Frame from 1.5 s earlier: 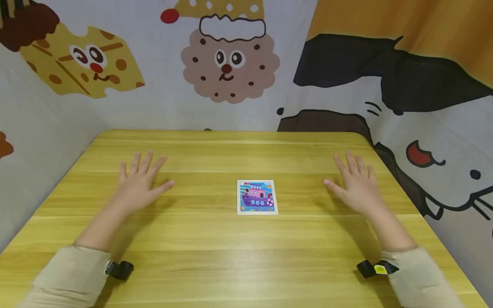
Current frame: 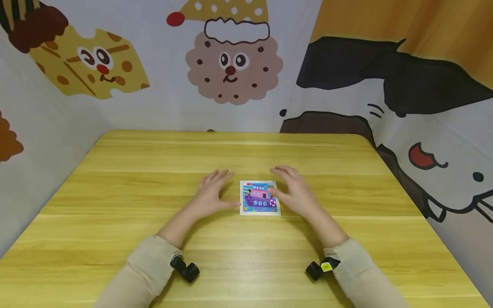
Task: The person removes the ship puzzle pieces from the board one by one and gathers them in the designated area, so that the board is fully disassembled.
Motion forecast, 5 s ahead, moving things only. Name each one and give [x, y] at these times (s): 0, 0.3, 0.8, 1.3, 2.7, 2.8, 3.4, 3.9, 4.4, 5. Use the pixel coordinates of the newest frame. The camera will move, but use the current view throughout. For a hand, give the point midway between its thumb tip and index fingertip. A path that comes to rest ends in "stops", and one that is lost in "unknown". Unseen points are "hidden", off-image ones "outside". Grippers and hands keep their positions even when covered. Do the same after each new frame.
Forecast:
right hand: [271, 180] [264, 181] [255, 184] [248, 186] stops

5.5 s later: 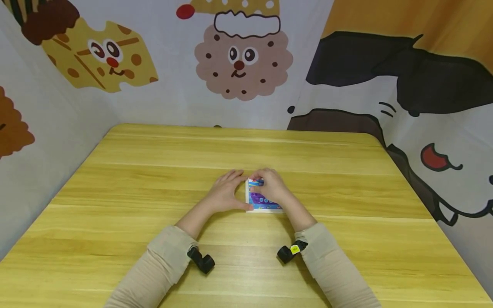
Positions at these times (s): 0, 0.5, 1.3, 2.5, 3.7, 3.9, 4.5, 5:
striped puzzle piece with red patch: [254, 184] [254, 183] [254, 182] [270, 179] [292, 182] stops
right hand: [251, 184] [251, 184] [252, 183] [271, 177] [292, 180] [292, 180] [293, 178] [279, 180]

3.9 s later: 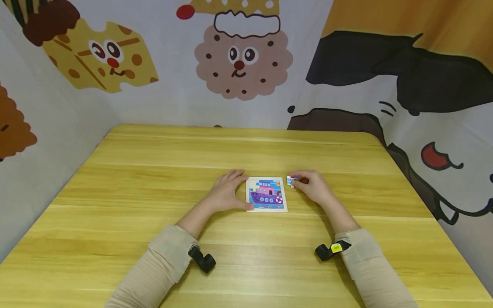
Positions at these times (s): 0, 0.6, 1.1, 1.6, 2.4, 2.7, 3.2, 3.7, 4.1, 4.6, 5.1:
right hand: [292, 180] [293, 178] [279, 179] [264, 183] stops

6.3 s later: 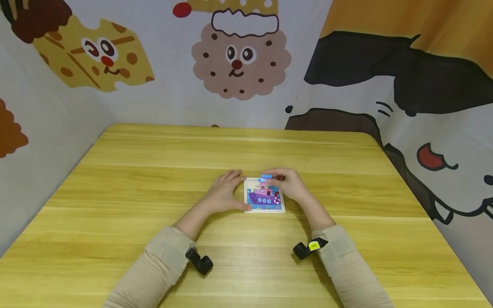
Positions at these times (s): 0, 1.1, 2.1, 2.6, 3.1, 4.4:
puzzle piece with ship cabin windows: [265, 179] [304, 175] [302, 182] [303, 182] [303, 181] hidden
right hand: [266, 177] [306, 172] [305, 180] [305, 179] [304, 179] [273, 186]

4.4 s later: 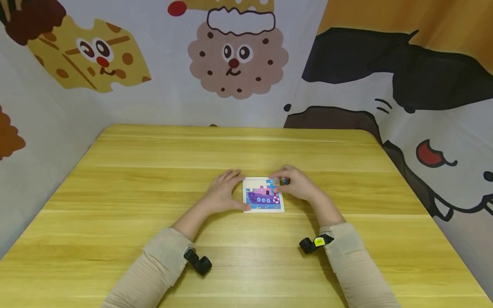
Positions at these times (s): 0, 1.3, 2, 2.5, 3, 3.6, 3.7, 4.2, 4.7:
blue sky corner puzzle piece: [271, 184] [271, 184] [271, 183] [273, 181] [271, 181] [277, 178] [280, 177] [301, 173] [318, 174]
right hand: [272, 185] [272, 184] [272, 184] [272, 184] [271, 182] [276, 178] [279, 176] [300, 171] [317, 172]

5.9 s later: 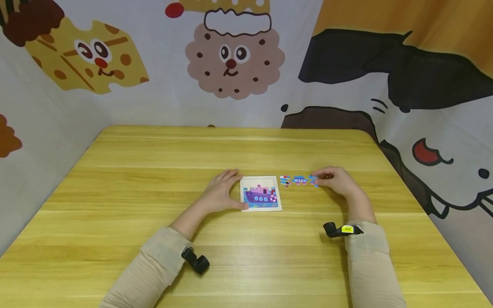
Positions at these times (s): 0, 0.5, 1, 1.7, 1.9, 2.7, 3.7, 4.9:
right hand: [315, 178] [315, 174] [301, 164] [268, 175] [263, 180] [254, 191] [254, 193] [255, 188]

